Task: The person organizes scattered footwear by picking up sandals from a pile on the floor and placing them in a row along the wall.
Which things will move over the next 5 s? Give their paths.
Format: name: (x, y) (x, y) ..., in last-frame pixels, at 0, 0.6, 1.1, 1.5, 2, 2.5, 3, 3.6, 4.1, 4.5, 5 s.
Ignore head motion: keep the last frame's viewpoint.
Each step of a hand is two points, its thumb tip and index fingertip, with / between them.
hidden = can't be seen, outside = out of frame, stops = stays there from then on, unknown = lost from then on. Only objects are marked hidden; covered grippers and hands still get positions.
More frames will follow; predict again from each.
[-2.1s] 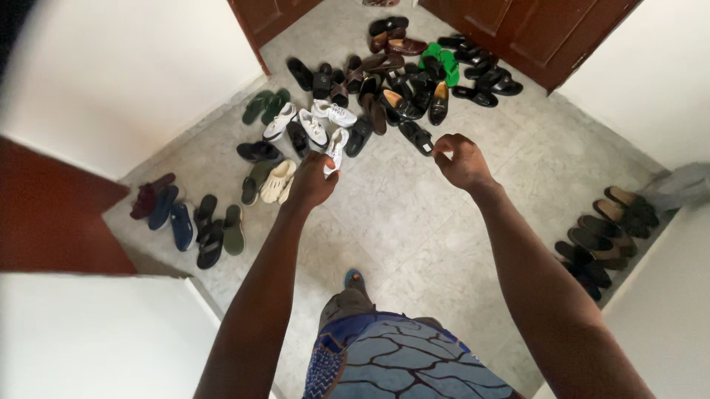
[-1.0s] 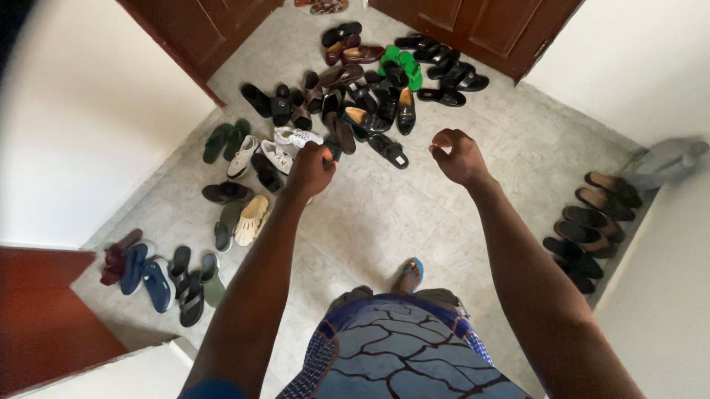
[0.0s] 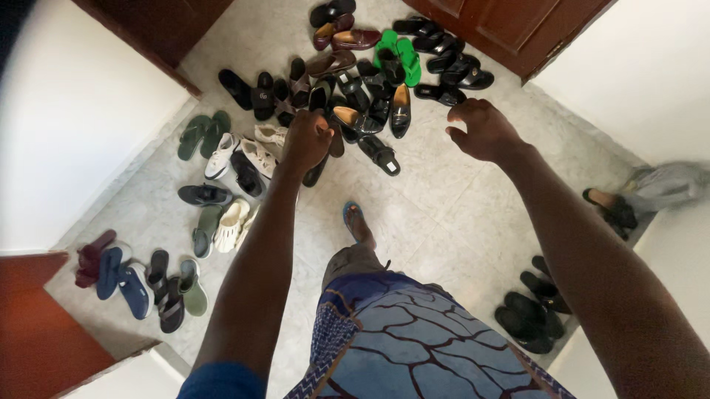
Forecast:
black thong sandal with olive-green strap: (323, 94) (323, 94) (323, 94) (323, 94) (323, 94) (323, 94) (323, 94) (327, 94) (313, 67) (285, 25) outside
left hand: (331, 132)/(324, 125) (275, 92)/(267, 85) (255, 60)/(248, 56) (247, 48)/(239, 46) (261, 69)/(256, 68) (284, 110)/(279, 111) (287, 132)/(279, 130) (294, 144)/(291, 146) (289, 98)/(288, 103) (265, 35)/(256, 47) outside
right hand: (451, 131)/(452, 120) (375, 75)/(377, 73) (348, 27)/(352, 25) (327, 16)/(330, 13) (326, 37)/(329, 35) (333, 86)/(337, 86) (334, 102)/(338, 102) (328, 90)/(334, 92) (331, 56)/(329, 64) (308, 12)/(308, 22) outside

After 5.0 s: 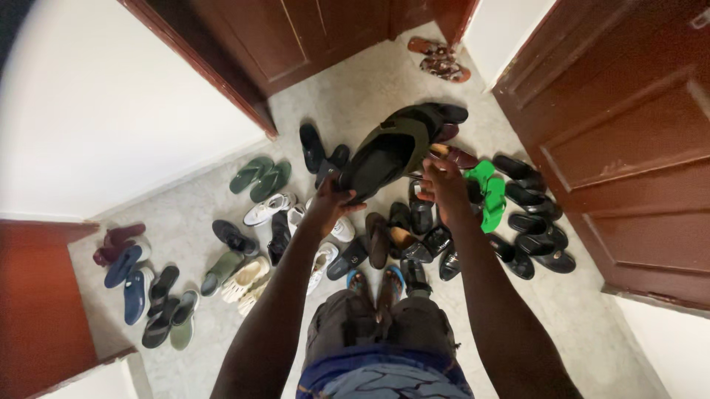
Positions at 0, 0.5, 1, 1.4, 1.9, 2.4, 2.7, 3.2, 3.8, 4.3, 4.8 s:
black thong sandal with olive-green strap: (392, 151) (449, 148) (476, 189) (469, 255) outside outside outside outside outside outside outside
left hand: (352, 193)/(347, 175) (382, 179)/(382, 153) (396, 171)/(399, 155) (404, 228)/(413, 187) (435, 351)/(458, 303) outside outside outside outside outside outside
right hand: (429, 167)/(432, 171) (521, 153)/(530, 138) (538, 220)/(542, 221) (521, 313)/(531, 315) outside outside outside outside outside outside outside

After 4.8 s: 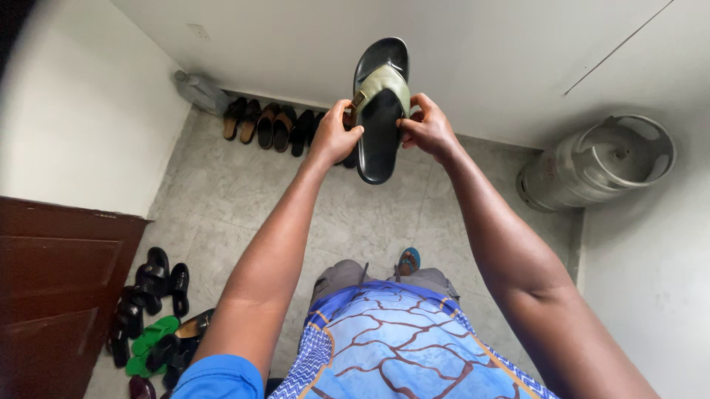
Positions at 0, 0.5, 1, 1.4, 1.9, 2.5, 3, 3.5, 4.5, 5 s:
black thong sandal with olive-green strap: (380, 109) (390, 107) (368, 110) (373, 135) (389, 148) (385, 162) (380, 162) (382, 147) stops
left hand: (361, 128)/(351, 104) (374, 118)/(365, 102) (354, 112)/(345, 107) (362, 135)/(354, 131) (356, 152)/(351, 156) (346, 180)/(340, 185) (349, 187)/(345, 191) (347, 191)/(342, 195) (343, 181)/(340, 182) (340, 170)/(334, 164)
right hand: (398, 123)/(404, 108) (407, 108)/(413, 101) (371, 106)/(386, 105) (380, 126)/(389, 126) (394, 144)/(401, 141) (389, 161)/(393, 159) (383, 163)/(387, 159) (388, 149)/(390, 140) (377, 174)/(379, 165) (390, 152)/(391, 142)

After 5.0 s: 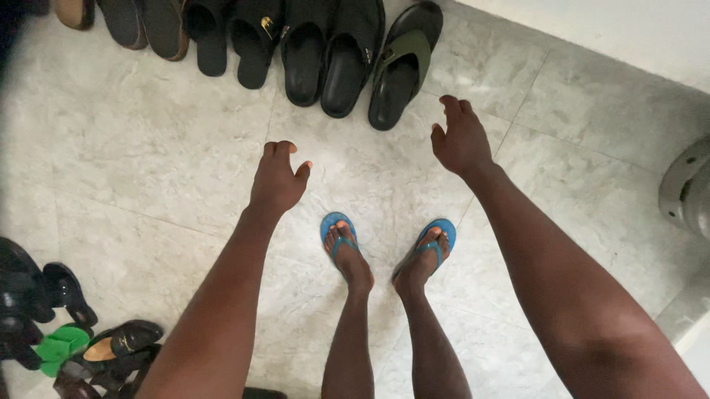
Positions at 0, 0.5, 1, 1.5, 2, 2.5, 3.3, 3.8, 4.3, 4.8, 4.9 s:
left hand: (308, 166)/(293, 147) (323, 181)/(308, 164) (299, 190)/(282, 167) (174, 255)/(121, 192) unknown
right hand: (437, 127)/(444, 98) (445, 140)/(449, 118) (456, 122)/(457, 92) (538, 112)/outside unknown

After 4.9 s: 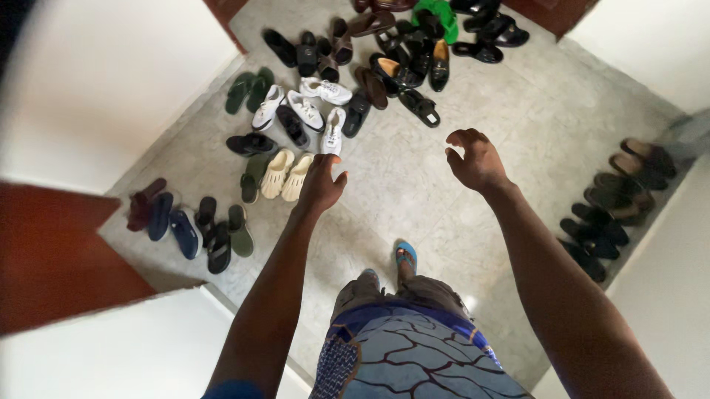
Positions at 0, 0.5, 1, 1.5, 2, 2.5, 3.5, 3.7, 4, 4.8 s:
left hand: (346, 174)/(337, 160) (267, 202)/(248, 189) (194, 258)/(172, 253) (122, 272)/(101, 271) (60, 255)/(38, 251) (38, 199)/(18, 195) (27, 72)/(17, 67) (28, 43)/(19, 35) (11, 15)/(6, 7) outside
right hand: (449, 151)/(450, 142) (347, 135)/(343, 128) (260, 161)/(255, 155) (177, 181)/(170, 172) (119, 185)/(116, 177) (78, 133)/(75, 128) (95, 34)/(94, 28) (104, 16)/(108, 12) outside outside

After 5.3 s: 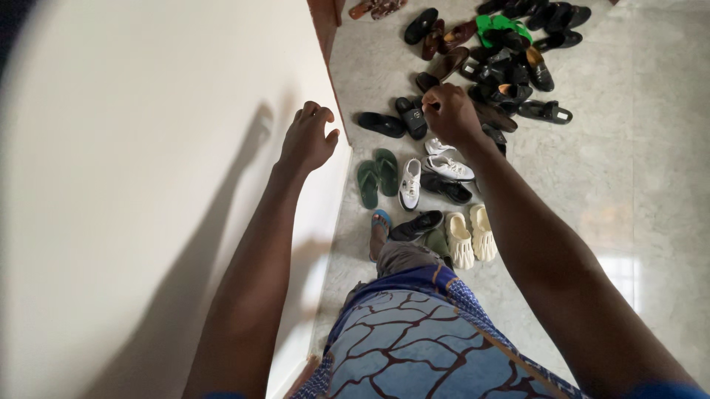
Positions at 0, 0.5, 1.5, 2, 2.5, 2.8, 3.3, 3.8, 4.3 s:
left hand: (335, 134)/(329, 122) (354, 78)/(351, 63) outside outside outside outside outside outside outside
right hand: (427, 107)/(427, 102) (434, 55)/(433, 52) outside outside outside outside outside outside outside

